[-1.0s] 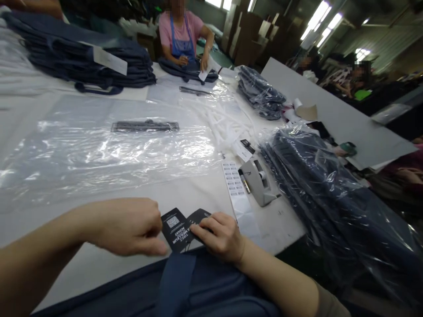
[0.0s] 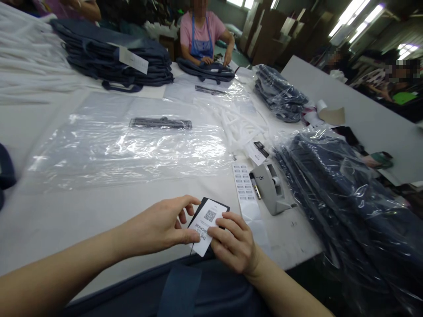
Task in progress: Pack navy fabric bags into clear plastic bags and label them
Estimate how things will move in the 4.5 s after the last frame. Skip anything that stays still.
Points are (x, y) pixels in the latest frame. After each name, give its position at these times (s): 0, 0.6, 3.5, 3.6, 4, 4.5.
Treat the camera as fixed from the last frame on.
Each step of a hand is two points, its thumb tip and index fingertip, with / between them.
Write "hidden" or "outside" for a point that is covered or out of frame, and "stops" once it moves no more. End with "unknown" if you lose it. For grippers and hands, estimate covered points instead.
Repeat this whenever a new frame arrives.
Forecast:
navy fabric bag with handles: (185, 295) (185, 295) (163, 222) (147, 228) (141, 259) (136, 280)
left hand: (197, 236)/(199, 212) (177, 221)/(174, 217) unknown
right hand: (214, 240)/(211, 245) (217, 236)/(212, 239) (198, 191)/(200, 221) (198, 190)/(201, 215) (194, 209)/(188, 187) (178, 215)/(162, 216)

